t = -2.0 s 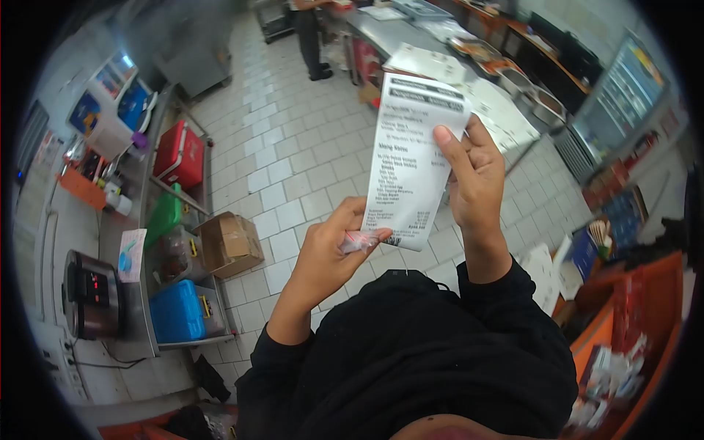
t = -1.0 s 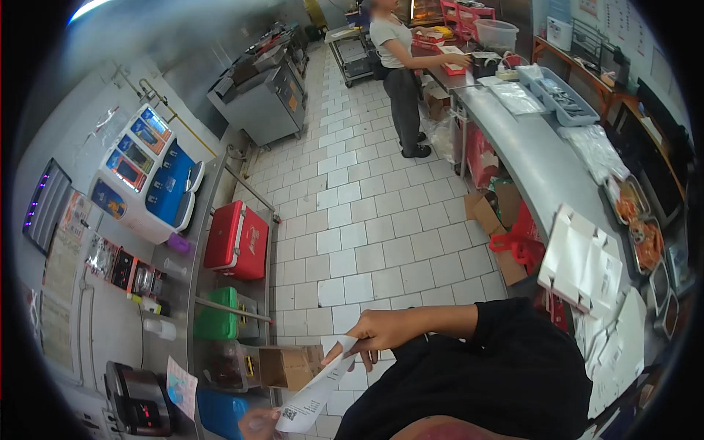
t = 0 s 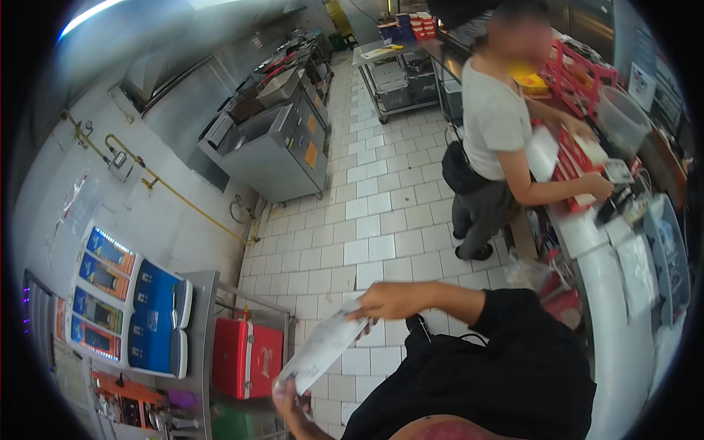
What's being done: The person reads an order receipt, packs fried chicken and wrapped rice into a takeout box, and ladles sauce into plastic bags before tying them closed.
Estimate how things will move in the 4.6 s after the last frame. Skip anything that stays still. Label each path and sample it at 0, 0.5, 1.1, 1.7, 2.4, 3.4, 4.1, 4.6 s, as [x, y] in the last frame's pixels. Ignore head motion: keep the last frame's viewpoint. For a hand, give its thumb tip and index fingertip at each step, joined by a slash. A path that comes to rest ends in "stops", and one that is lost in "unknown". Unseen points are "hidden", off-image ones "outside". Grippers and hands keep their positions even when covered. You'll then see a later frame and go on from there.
long printed order receipt: [321, 346] [354, 126] [328, 105] [429, 37] [427, 5] outside stops
bunch of clear plastic bags: [282, 389] [320, 153] [314, 132] [398, 35] [418, 15] outside outside [420, 13]
left hand: [290, 378]/[291, 372] [331, 146]/[330, 153] [320, 127]/[318, 131] [402, 34]/[404, 31] [423, 14]/[424, 14] outside outside [423, 12]/[424, 13]
right hand: [348, 318]/[361, 324] [366, 94]/[365, 96] [337, 70]/[335, 72] [431, 29]/[430, 28] outside outside stops

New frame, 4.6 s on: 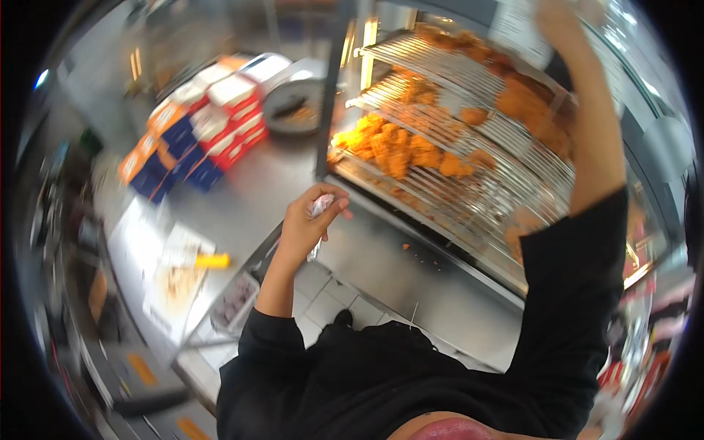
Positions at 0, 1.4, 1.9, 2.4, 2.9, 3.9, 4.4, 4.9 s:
orange and blue takeout box: [172, 124] [207, 159] [378, 272] [452, 323] [480, 314] stops
bunch of clear plastic bags: [320, 207] [171, 195] [344, 284] [420, 325] [412, 343] [232, 364] [260, 359] [265, 355]
left hand: [345, 200]/[344, 197] [163, 166]/[180, 167] [364, 287]/[358, 274] [444, 325]/[433, 313] [432, 342]/[426, 339] [237, 359]/[237, 365] [264, 357]/[261, 358] [268, 352]/[264, 354]
right hand: outside [207, 183]/[219, 140] [370, 310]/[400, 277] [502, 340]/[509, 330] [511, 314]/[520, 302] [333, 299]/[335, 294] [364, 267]/[366, 264] [364, 263]/[370, 260]

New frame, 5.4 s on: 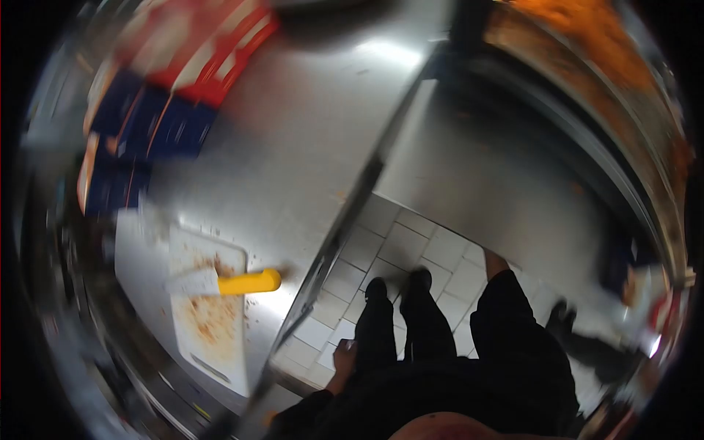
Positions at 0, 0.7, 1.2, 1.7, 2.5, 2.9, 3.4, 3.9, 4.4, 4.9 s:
orange and blue takeout box: [629, 277] [629, 277] [629, 277] [629, 277] [637, 295] [648, 316] hidden hidden hidden [643, 303]
white wrapped rice portion: hidden [635, 281] [620, 275] [620, 275] [628, 296] [641, 314] hidden hidden hidden [644, 306]
bunch of clear plastic bags: [349, 345] [592, 314] [604, 307] [608, 302] [614, 294] [628, 312] hidden hidden hidden [630, 309]
left hand: [356, 341]/[350, 340] [597, 324]/[601, 299] [611, 315]/[613, 284] unknown
right hand: [472, 218]/[480, 214] [632, 289]/[642, 290] unknown

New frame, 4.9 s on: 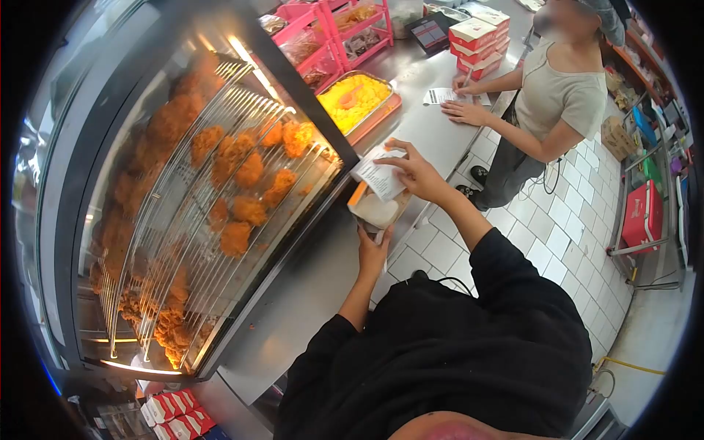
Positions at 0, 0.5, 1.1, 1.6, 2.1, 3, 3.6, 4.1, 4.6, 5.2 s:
long printed order receipt: [380, 174] [420, 112] [406, 104] hidden hidden hidden hidden hidden hidden hidden
orange and blue takeout box: [378, 205] [414, 151] [423, 124] [423, 124] [423, 124] [423, 124] [423, 124] hidden hidden hidden
white wrapped rice portion: [376, 211] [411, 164] [415, 138] [415, 138] [415, 138] hidden hidden hidden hidden hidden
bunch of clear plastic bags: [375, 234] [419, 190] [348, 281] [288, 369] [248, 354] [483, 352] [615, 247] [639, 192] [619, 110] [616, 73]
sliding glass warmer door: [242, 154] [242, 154] [242, 154] [187, 222] [162, 305] [242, 434] hidden hidden hidden hidden
left hand: [391, 230]/[359, 221] [428, 182]/[395, 175] [357, 265]/[357, 255] [284, 358]/[289, 347] [252, 350]/[240, 333] [486, 331]/[491, 331] [623, 243]/[617, 245] [646, 195]/[641, 194] [620, 108]/[616, 108] [620, 69]/[618, 72]
right hand: [398, 171]/[380, 158] [428, 134]/[410, 117] [409, 94]/[400, 78] [218, 212]/[211, 177] [179, 299]/[163, 276] [488, 360]/[494, 349] [616, 255]/[617, 255] [643, 199]/[641, 200] [623, 110]/[621, 112] [622, 73]/[622, 74]

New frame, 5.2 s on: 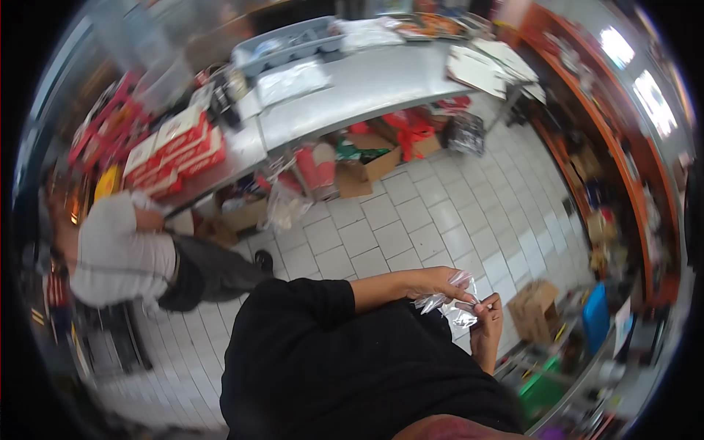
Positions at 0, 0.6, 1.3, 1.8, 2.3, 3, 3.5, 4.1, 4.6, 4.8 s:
bunch of clear plastic bags: [442, 295] [461, 190] [547, 146] [562, 75] [563, 62] [540, 38] [511, 16] [493, 7] [500, 13] [501, 14]
single clear plastic bag: [464, 312] [526, 190] [557, 177] [573, 78] [568, 63] [541, 37] [516, 15] [491, 5] [498, 12] [498, 12]
left hand: [469, 298]/[464, 293] [478, 183]/[474, 187] [548, 146]/[548, 150] [569, 78]/[567, 80] [567, 64]/[565, 64] [541, 36]/[539, 39] [515, 17]/[512, 16] [491, 6]/[490, 6] [498, 12]/[494, 11] [499, 11]/[495, 13]
right hand: [480, 304]/[484, 304] [527, 185]/[522, 184] [558, 173]/[555, 179] [570, 74]/[570, 76] [570, 62]/[570, 62] [543, 35]/[541, 36] [519, 16]/[516, 13] [492, 5]/[491, 5] [496, 10]/[495, 10] [491, 7]/[487, 3]

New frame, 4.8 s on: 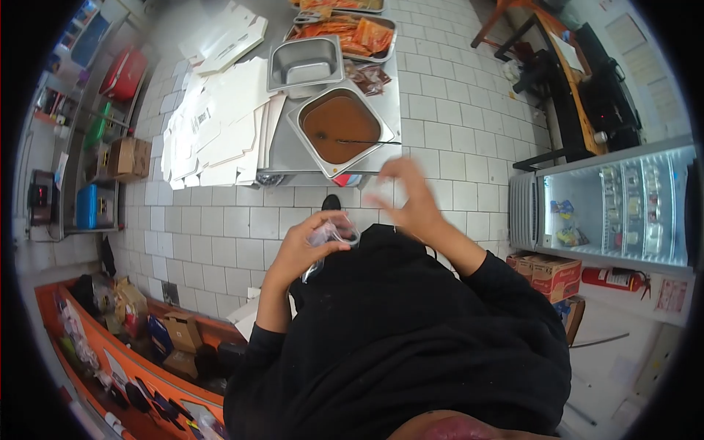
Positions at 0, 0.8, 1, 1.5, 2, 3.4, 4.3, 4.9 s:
bunch of clear plastic bags: [322, 236] [289, 154] [280, 155] [285, 148] [298, 129] [380, 163] [336, 156] [306, 152]
single clear plastic bag: [344, 234] [307, 150] [299, 151] [307, 141] [322, 123] [389, 199] [341, 163] [346, 157]
black-handled sauce ladle: [361, 142] [374, 126] [380, 150] [374, 136] [367, 127] hidden hidden hidden
left hand: [346, 246]/[345, 215] [306, 156]/[307, 146] [299, 158]/[300, 145] [308, 151]/[301, 135] [325, 133]/[316, 116] [406, 170]/[395, 150] [320, 142]/[307, 147] [327, 156]/[325, 143]
right hand: [369, 202]/[382, 176] [380, 113]/[382, 116] [395, 123]/[390, 137] [419, 115]/[407, 125] [412, 121]/[407, 121] [399, 181]/[412, 183] [358, 175]/[369, 175] [370, 156]/[375, 147]

